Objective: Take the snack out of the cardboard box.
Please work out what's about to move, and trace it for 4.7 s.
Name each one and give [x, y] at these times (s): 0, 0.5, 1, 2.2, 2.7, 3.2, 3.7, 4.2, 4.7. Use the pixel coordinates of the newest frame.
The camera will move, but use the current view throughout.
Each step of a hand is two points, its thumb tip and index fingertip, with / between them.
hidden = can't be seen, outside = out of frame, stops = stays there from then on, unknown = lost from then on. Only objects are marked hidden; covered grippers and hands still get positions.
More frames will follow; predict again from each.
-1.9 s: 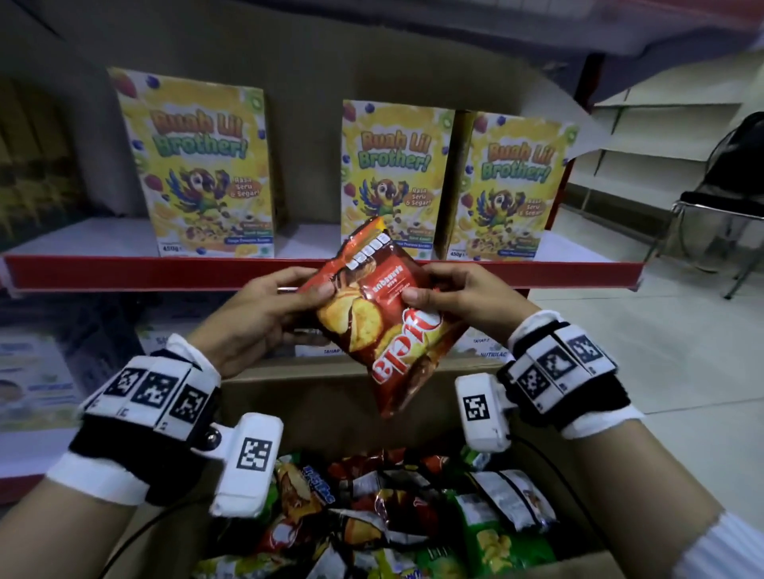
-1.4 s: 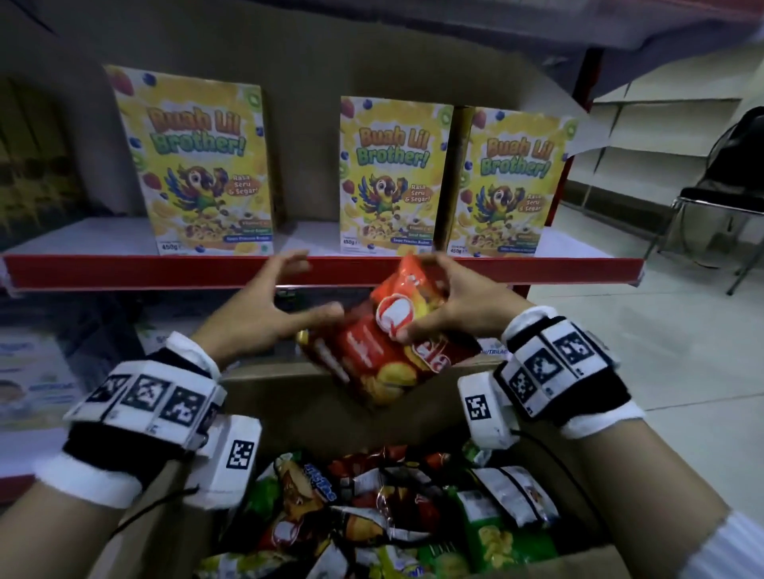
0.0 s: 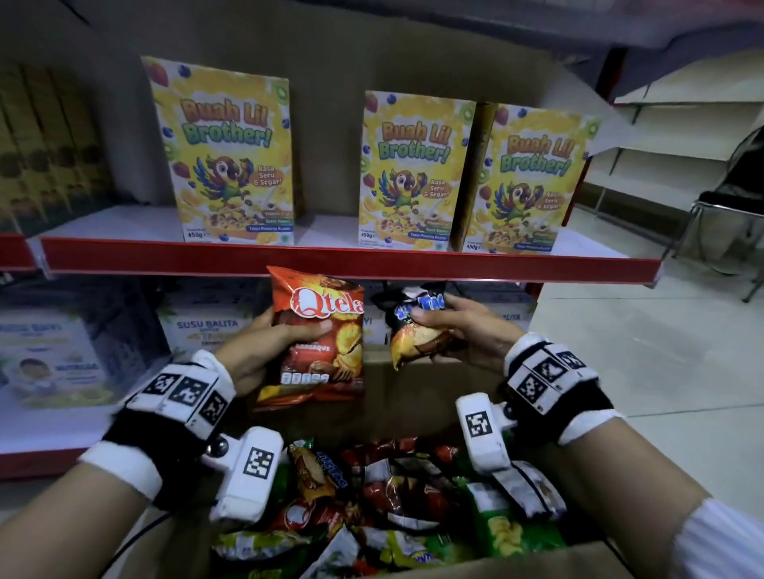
red Qtela chip bag: [315, 338] [305, 336] [220, 346] [250, 335] [299, 330] [309, 305] [314, 304] [301, 290] [312, 278]
black TicTac snack packet: [418, 325] [357, 321] [273, 348] [300, 331] [340, 319] [345, 296] [352, 294] [338, 277] [386, 246]
yellow Sukro snack packet: hidden hidden hidden [417, 324] [398, 294] [400, 285] [405, 283] [395, 281] [443, 255]
left hand: [330, 329]/[322, 309] [341, 314]/[330, 297] [259, 335]/[252, 320] [289, 320]/[283, 314] [340, 306]/[328, 291] [348, 268]/[328, 253] [346, 268]/[330, 254] [321, 245]/[310, 243] [320, 261]/[303, 247]
right hand: [410, 313]/[410, 308] [355, 323]/[357, 309] [298, 491]/[298, 461] [419, 295]/[412, 301] [397, 250]/[399, 267] [405, 238]/[413, 266] [415, 237]/[423, 258] [382, 287]/[389, 275] [431, 260]/[430, 251]

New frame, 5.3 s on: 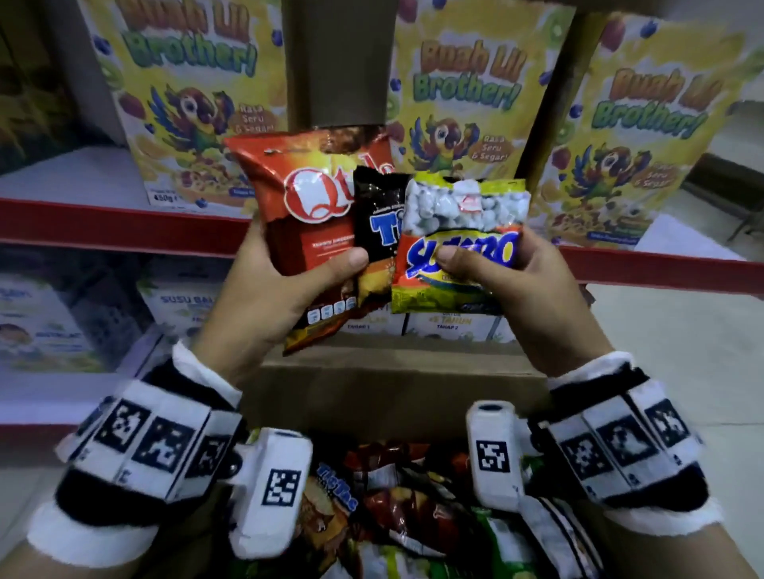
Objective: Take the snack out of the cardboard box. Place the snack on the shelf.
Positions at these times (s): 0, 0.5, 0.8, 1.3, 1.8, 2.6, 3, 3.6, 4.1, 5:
red Qtela chip bag: [314, 233] [287, 50] hidden hidden hidden hidden hidden hidden hidden hidden
black TicTac snack packet: [377, 233] [389, 71] hidden hidden hidden hidden hidden hidden hidden hidden
yellow Sukro snack packet: [461, 245] [535, 108] hidden hidden hidden outside hidden hidden hidden hidden
left hand: [363, 259]/[316, 204] [401, 4]/[300, 57] unknown
right hand: [445, 258]/[453, 239] outside unknown

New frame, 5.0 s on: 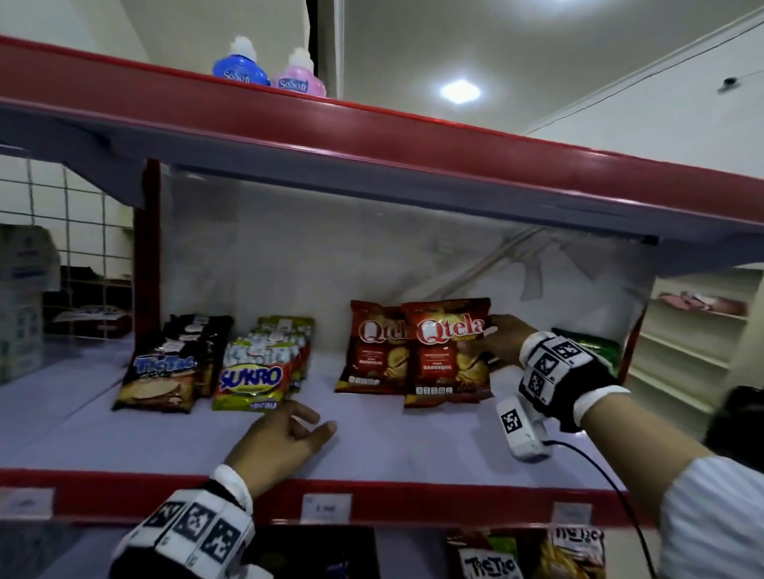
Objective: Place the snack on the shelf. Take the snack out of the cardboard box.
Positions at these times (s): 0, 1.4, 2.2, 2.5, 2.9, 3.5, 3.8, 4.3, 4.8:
left hand: [331, 421]/[316, 420] [280, 461]/[288, 440] outside outside outside outside outside outside outside
right hand: [456, 352]/[463, 340] [446, 440]/[447, 441] outside outside outside outside outside outside outside

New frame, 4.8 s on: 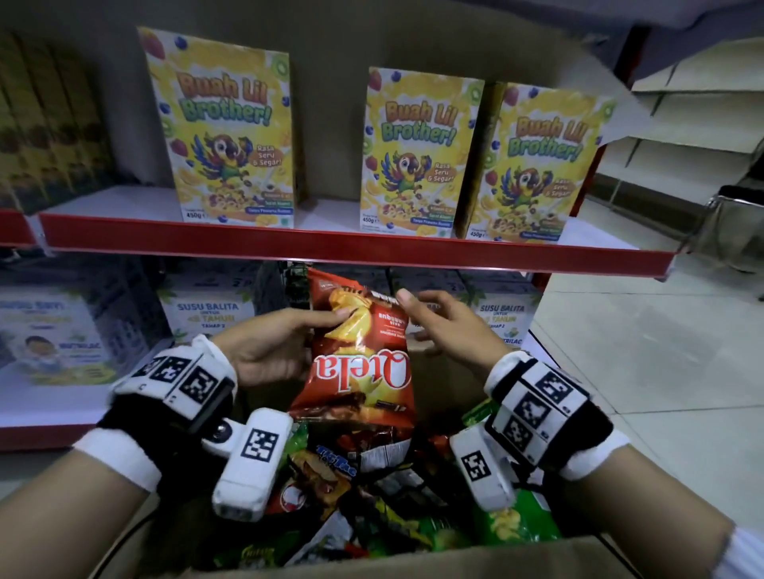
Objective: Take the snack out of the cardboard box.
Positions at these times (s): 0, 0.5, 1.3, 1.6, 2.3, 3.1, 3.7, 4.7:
red Qtela chip bag: [356, 352] [363, 350] [369, 275] [338, 293] [315, 313] [317, 290] [244, 300] [276, 307]
green Chitato Lite chip bag: [480, 415] [480, 415] [480, 415] [480, 415] [456, 362] [388, 266] [314, 315] [329, 314]
left hand: [355, 319]/[360, 331] [343, 270]/[345, 288] [361, 271]/[360, 288] [337, 280]/[329, 274] [317, 277]/[312, 281] [330, 248]/[359, 253] [296, 298]/[278, 284] [320, 280]/[324, 277]
right hand: [390, 295]/[395, 306] [382, 296]/[391, 305] [413, 291]/[399, 290] [456, 419]/[460, 394] [470, 318]/[477, 318] [404, 295]/[400, 277] [376, 494]/[375, 465] [415, 280]/[429, 252]

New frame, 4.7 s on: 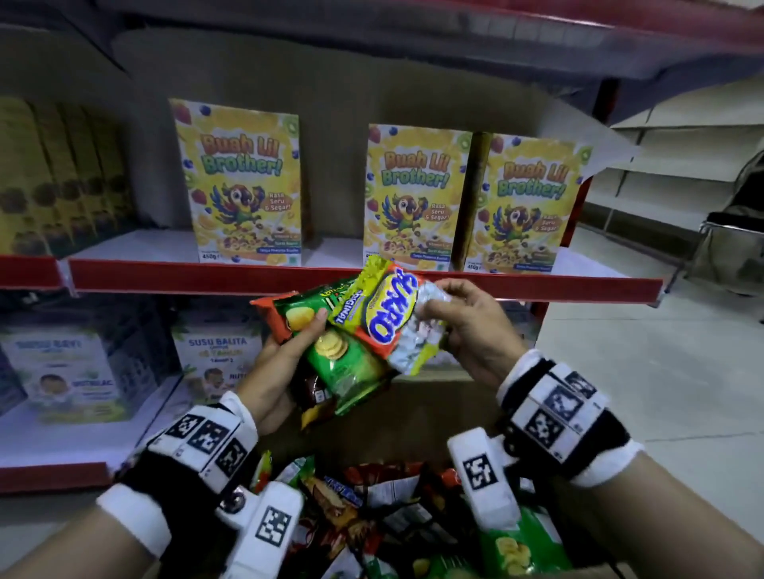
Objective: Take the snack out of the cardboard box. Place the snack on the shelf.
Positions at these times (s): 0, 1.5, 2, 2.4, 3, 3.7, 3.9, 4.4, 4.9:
red Qtela chip bag: [286, 340] [324, 284] [276, 114] outside hidden hidden hidden outside outside
green Chitato Lite chip bag: [337, 346] [365, 294] [336, 139] outside hidden hidden hidden outside hidden
yellow Sukro snack packet: [392, 314] [427, 294] [421, 191] outside hidden outside outside outside hidden
left hand: [328, 315]/[331, 311] [362, 271]/[348, 264] [329, 116]/[304, 141] outside unknown
right hand: [416, 312]/[428, 286] [418, 287]/[417, 270] [406, 142]/[408, 165] outside unknown

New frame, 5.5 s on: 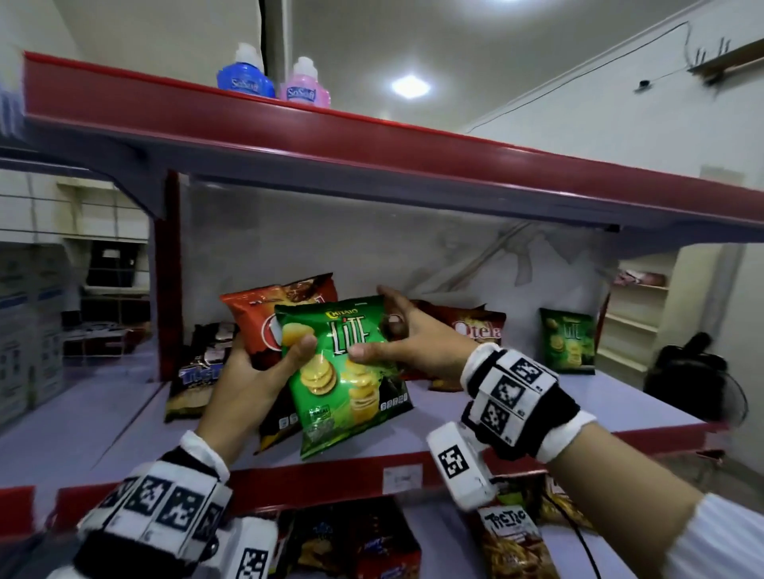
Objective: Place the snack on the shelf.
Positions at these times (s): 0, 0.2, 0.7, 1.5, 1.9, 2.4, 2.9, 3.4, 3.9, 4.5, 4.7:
red Qtela chip bag: [263, 340] [361, 351] [406, 341] [412, 356] [403, 354] stops
green Chitato Lite chip bag: [344, 372] [475, 354] [674, 364] [686, 344] [565, 342] [559, 339] [559, 343] [530, 341] [538, 345] [585, 350] [580, 355]
green Chitato Lite chip bag: [567, 341] [567, 341] [567, 341] [567, 341] [567, 341] [567, 341] [557, 341] [560, 343] [570, 343] [623, 343] [635, 326]
left hand: [317, 345]/[309, 325] [394, 323]/[371, 314] [415, 324]/[380, 327] [421, 339]/[358, 315] [427, 358]/[375, 344] [417, 360]/[353, 328] [520, 333]/[489, 290] [552, 362]/[528, 339] [564, 364]/[531, 335] [567, 326]/[574, 346] [549, 349]/[557, 367]
right hand: [359, 351]/[381, 288] [467, 341]/[466, 312] [624, 362]/[604, 342] [635, 337]/[628, 329] [529, 336]/[545, 326] [533, 329]/[547, 325] [554, 309]/[571, 312] [569, 347]/[580, 340] [577, 349]/[586, 345] [604, 311]/[606, 315] [592, 340]/[593, 340]

